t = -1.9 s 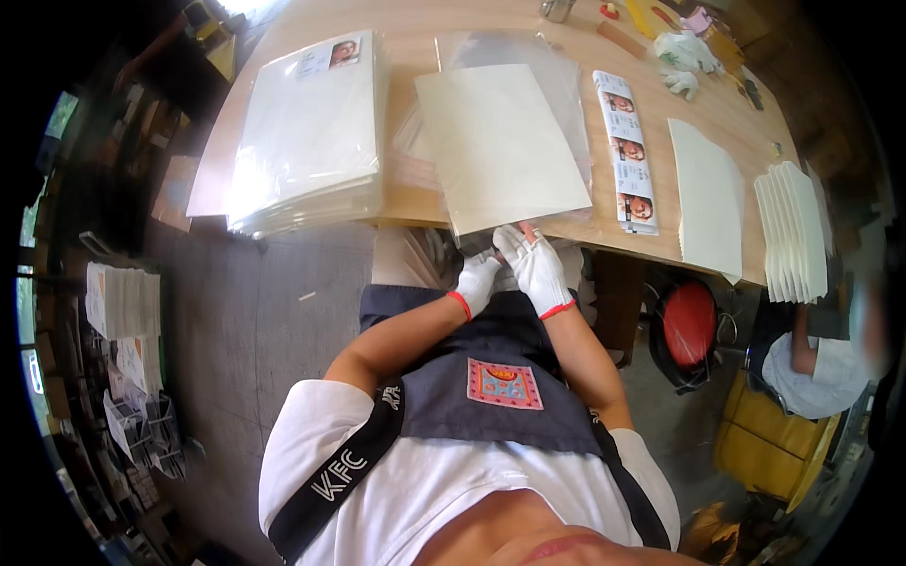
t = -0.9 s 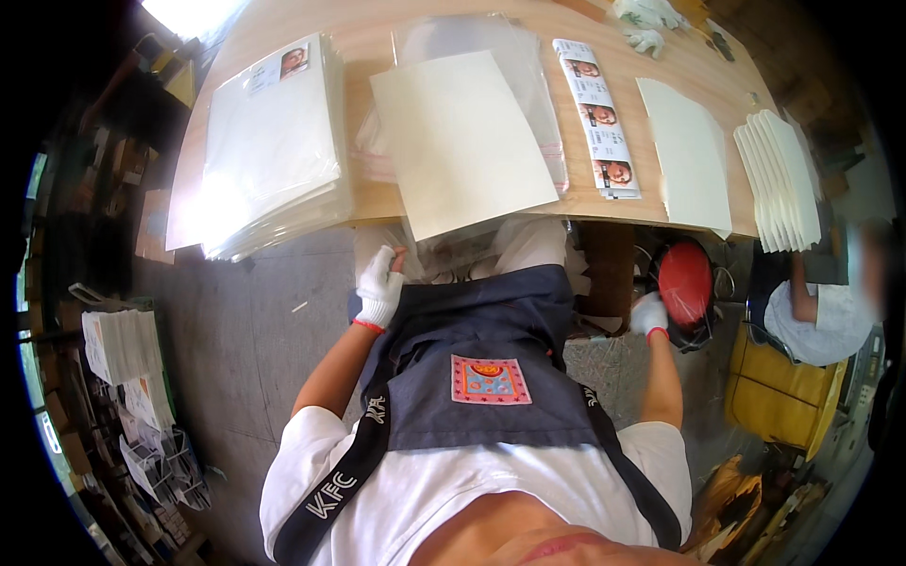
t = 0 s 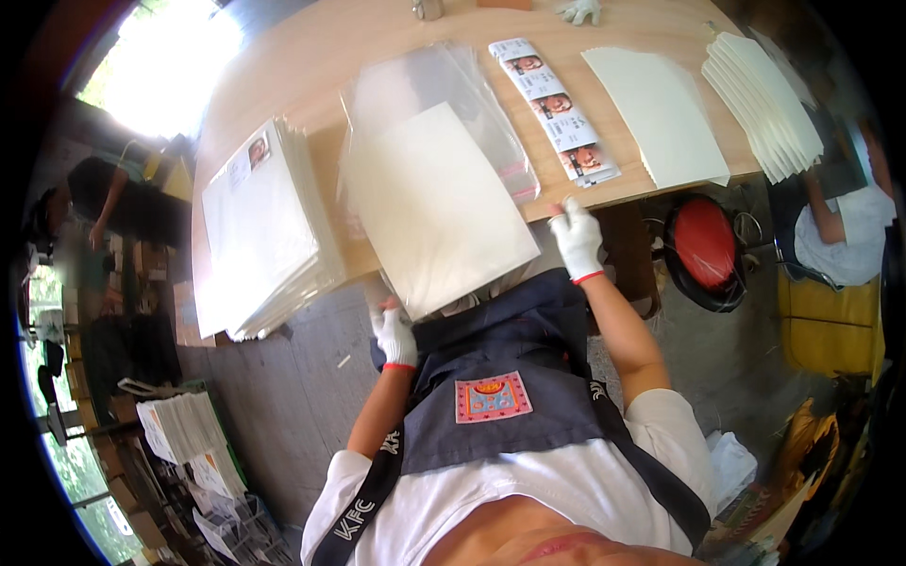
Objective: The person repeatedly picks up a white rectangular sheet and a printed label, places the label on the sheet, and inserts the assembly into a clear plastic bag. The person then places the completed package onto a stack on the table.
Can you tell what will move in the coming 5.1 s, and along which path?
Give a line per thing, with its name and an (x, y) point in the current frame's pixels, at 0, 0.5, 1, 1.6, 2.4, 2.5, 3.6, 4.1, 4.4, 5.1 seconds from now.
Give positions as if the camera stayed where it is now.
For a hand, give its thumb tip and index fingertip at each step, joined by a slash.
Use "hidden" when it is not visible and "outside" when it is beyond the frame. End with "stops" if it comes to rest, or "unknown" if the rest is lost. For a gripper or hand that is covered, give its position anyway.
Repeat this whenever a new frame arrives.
printed portrait label: (576, 147) (574, 137) (582, 141) (573, 151) (579, 157) (575, 158) (563, 166) (562, 167) (557, 163) (479, 29)
printed portrait label: (548, 95) (548, 95) (553, 96) (548, 96) (552, 111) (551, 112) (543, 119) (542, 121) (538, 119) (547, 112)
printed portrait label: (520, 58) (520, 58) (528, 55) (529, 56) (527, 67) (527, 67) (527, 73) (527, 75) (525, 72) (523, 68)
left hand: (389, 297)/(386, 304) (506, 222)/(507, 215) (552, 188)/(553, 184) (543, 191)/(547, 186) (550, 196)/(553, 199) (550, 196)/(553, 199) (545, 194)/(551, 194) (551, 196)/(554, 199) (548, 192)/(551, 197) (526, 211)/(530, 211)
right hand: (550, 207)/(563, 205) (576, 181)/(571, 162) (566, 179)/(565, 168) (580, 183)/(581, 171) (576, 184)/(575, 179) (573, 188)/(572, 183) (561, 204)/(560, 197) (564, 197)/(564, 195) (564, 188)/(562, 189) (527, 47)/(533, 41)

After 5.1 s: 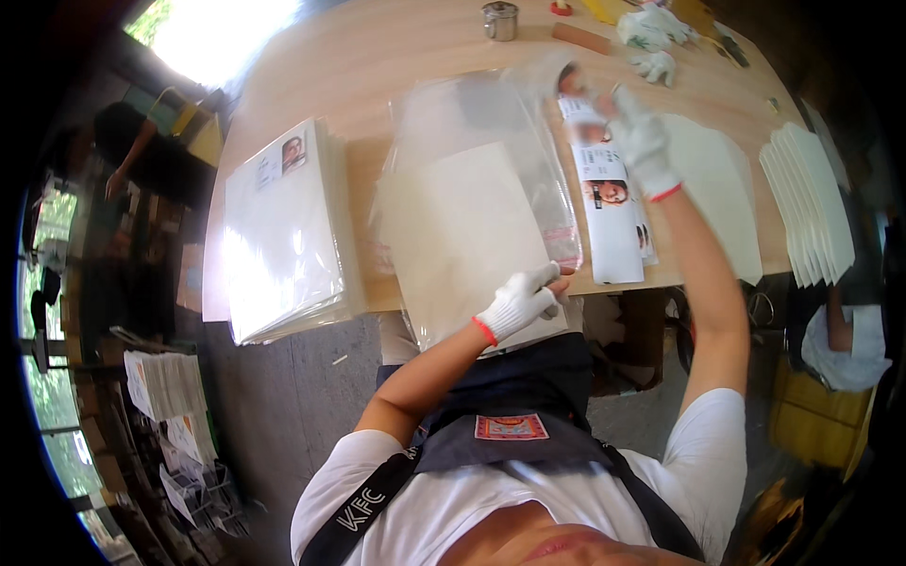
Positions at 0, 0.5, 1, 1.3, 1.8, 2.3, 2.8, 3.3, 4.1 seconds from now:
white sheet in clear plastic bag: (467, 243) (467, 243) (467, 243) (466, 254) (394, 249) (276, 232) (281, 225) stops
white rectangular sheet: (722, 191) (722, 191) (722, 191) (722, 191) (722, 191) (722, 191) (722, 191) (717, 196) (575, 317)
clear plastic bag: (470, 130) (470, 130) (470, 130) (470, 130) (470, 130) (470, 130) (470, 130) (475, 162) (468, 156)
printed portrait label: (563, 78) (471, 173) (478, 179) (472, 181) (419, 154) (283, 154) stops
left hand: (563, 283)/(566, 280) (476, 220)/(479, 211) (463, 206)/(453, 177) (439, 309)/(417, 280) (340, 330)/(334, 308) (250, 311)/(241, 294) (320, 334)/(306, 319) (465, 253)/(470, 231) (438, 225)/(446, 211)
right hand: (608, 109)/(615, 102) (519, 183)/(509, 164) (533, 200)/(525, 188) (573, 282)/(592, 282) (516, 309)/(511, 313) (364, 261)/(381, 278) (697, 283)/(691, 281) (743, 254)/(733, 253) (678, 348)/(662, 325)

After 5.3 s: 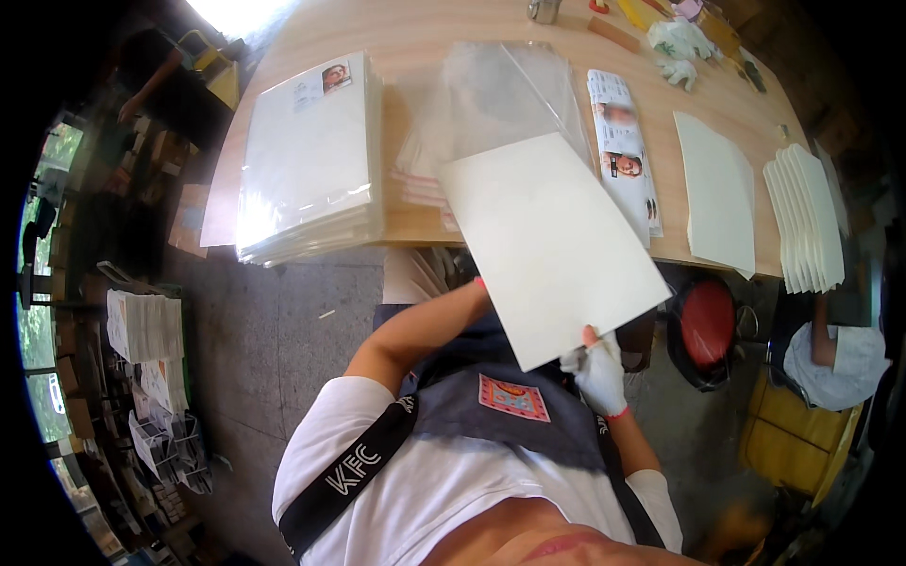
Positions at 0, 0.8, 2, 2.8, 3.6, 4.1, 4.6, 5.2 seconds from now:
white rectangular sheet: (553, 248) (490, 161) (482, 186) (493, 207) stops
clear plastic bag: (507, 127) (491, 161) (482, 186) (493, 207) stops
printed portrait label: (623, 153) (623, 153) (623, 153) (634, 155) (625, 160) (627, 160) (618, 155) (690, 73)
printed portrait label: (613, 105) (613, 105) (613, 105) (621, 109) (611, 112) (605, 112) (588, 114) (595, 87)
left hand: (533, 225)/(543, 211) (451, 272)/(457, 274) (421, 263)/(414, 262) (587, 222)/(588, 213) (612, 200)/(617, 198) (603, 199)/(612, 200) (626, 197)/(617, 200) (606, 198)/(610, 191)
right hand: (588, 328)/(580, 316) (471, 281)/(475, 272) (561, 242)/(574, 246) (654, 249)/(652, 254) (647, 204)/(659, 198) (633, 192)/(639, 184) (638, 184)/(641, 182) (713, 75)/(719, 69)

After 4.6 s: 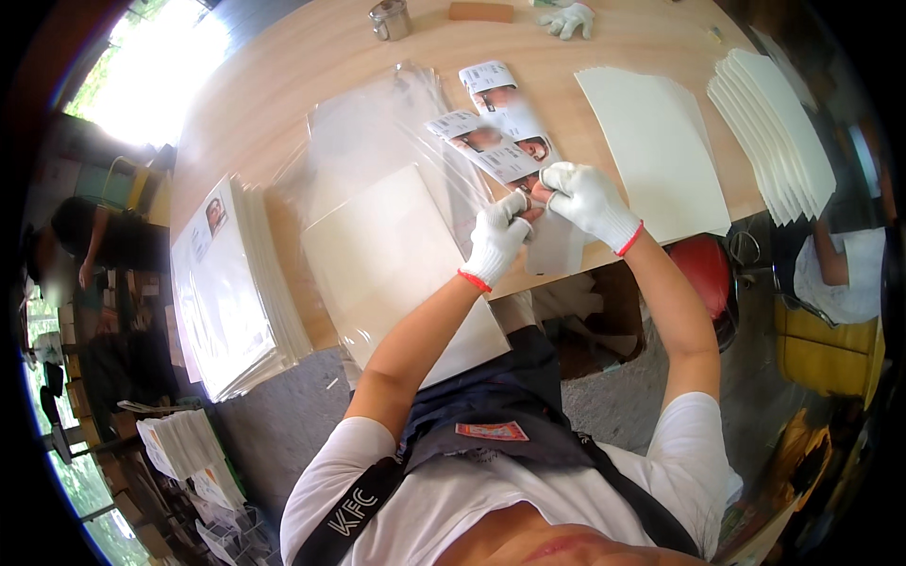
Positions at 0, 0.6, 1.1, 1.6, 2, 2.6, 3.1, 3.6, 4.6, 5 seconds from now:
white rectangular sheet: (399, 273) (399, 273) (399, 273) (399, 273) (399, 273) (408, 287) (330, 291) (238, 266) (226, 250) (226, 250)
white rectangular sheet: (654, 151) (654, 151) (654, 151) (654, 151) (654, 151) (654, 151) (654, 151) (654, 151) (669, 145) (580, 219)
clear plastic bag: (399, 273) (399, 273) (399, 273) (399, 273) (399, 273) (408, 287) (330, 291) (238, 266) (226, 250) (226, 250)
clear plastic bag: (389, 144) (389, 144) (389, 144) (389, 144) (389, 144) (389, 144) (389, 144) (389, 144) (371, 189) (376, 191)
printed portrait label: (512, 168) (572, 24) (394, 203) (413, 207) (412, 191) (394, 210) (327, 204) (226, 195) (213, 192) (213, 192)
printed portrait label: (466, 133) (465, 94) (454, 116) stops
white label backing strip: (529, 191) (524, 167) stops
left hand: (538, 213)/(528, 221) (520, 218)/(522, 208) (412, 292)/(416, 282) (390, 235)/(377, 209) (397, 232)/(373, 204) (384, 368)/(362, 362) (290, 396)/(280, 400) (223, 354)/(209, 339) (390, 261)/(386, 239) (368, 243)/(371, 231)
right hand: (544, 196)/(548, 190) (592, 17)/(599, 5) (439, 203)/(421, 189) (450, 221)/(439, 212) (366, 233)/(359, 206) (518, 289)/(536, 285) (455, 336)/(452, 338) (309, 296)/(323, 305) (706, 189)/(703, 188) (698, 272)/(678, 249)

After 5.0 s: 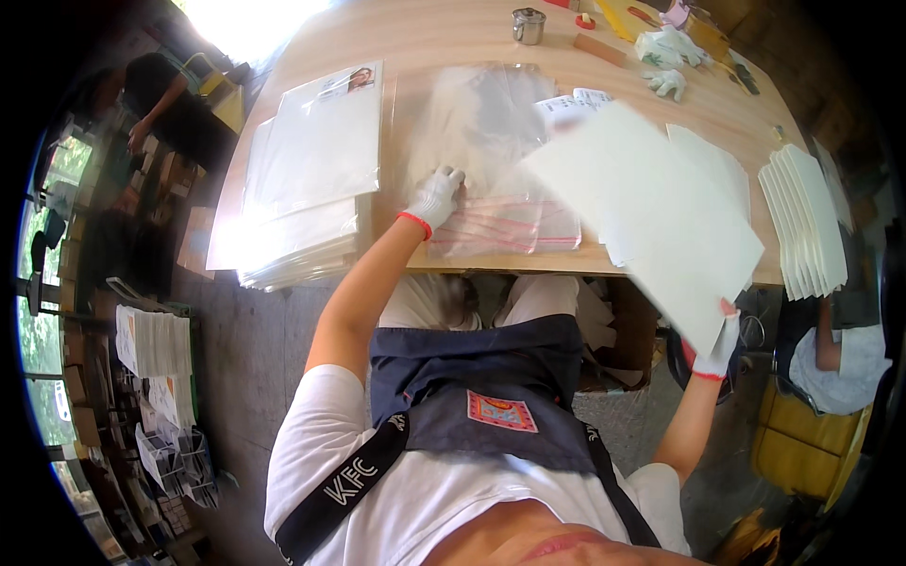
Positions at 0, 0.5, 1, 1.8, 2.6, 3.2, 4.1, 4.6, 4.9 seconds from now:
white rectangular sheet: (654, 219) (553, 295) (565, 253) (544, 252) (479, 186) (476, 193) (475, 199) (473, 196) (461, 202)
clear plastic bag: (474, 156) (476, 148) (472, 142) (477, 142) (472, 189) (471, 194) (471, 201) (467, 198) (454, 204)
left hand: (455, 194)/(461, 185) (452, 186)/(461, 177) (436, 190)/(446, 178) (508, 212)/(507, 196) (463, 301)/(469, 301) (430, 302)/(439, 308) (421, 296)/(431, 304) (430, 302)/(440, 304) (428, 301)/(438, 308)
right hand: (726, 299)/(712, 279) (662, 335)/(642, 309) (634, 326)/(621, 308) (595, 335)/(588, 315) (483, 296)/(479, 292) (604, 283)/(598, 286) (486, 303)/(488, 300) (436, 310)/(443, 299) (524, 297)/(524, 295)

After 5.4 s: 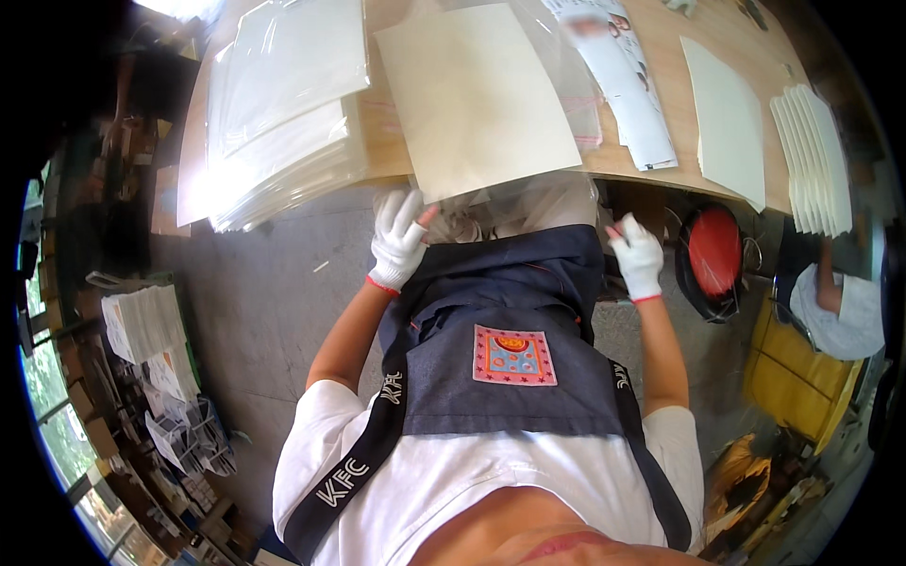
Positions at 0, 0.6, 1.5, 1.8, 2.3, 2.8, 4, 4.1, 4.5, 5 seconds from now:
white rectangular sheet: (476, 102) (468, 122) (489, 146) stops
clear plastic bag: (476, 102) (468, 122) (489, 146) stops
printed portrait label: (580, 18) (580, 18) (577, 17) (587, 20) (628, 98) (704, 165) (634, 89) (536, 74) (504, 80) (504, 84)
white label backing strip: (621, 81) (621, 81) (618, 81) (628, 86) (642, 192) (685, 271) (674, 302) stops
left hand: (425, 225)/(431, 210) (402, 204)/(395, 204) (491, 189)/(493, 177) (574, 161)/(573, 151) (604, 144)/(603, 133) (656, 212)/(653, 205) (569, 193)/(578, 175) (533, 171)/(542, 158) (498, 109)/(503, 95) (484, 99)/(476, 68)
right hand: (609, 233)/(621, 231) (561, 175)/(574, 180) (633, 141)/(656, 133) (640, 137)/(658, 135) (630, 280)/(639, 279) (683, 229)/(702, 215) (643, 110)/(644, 100) (589, 96)/(592, 85) (542, 94)/(539, 81) (556, 113)/(559, 103)

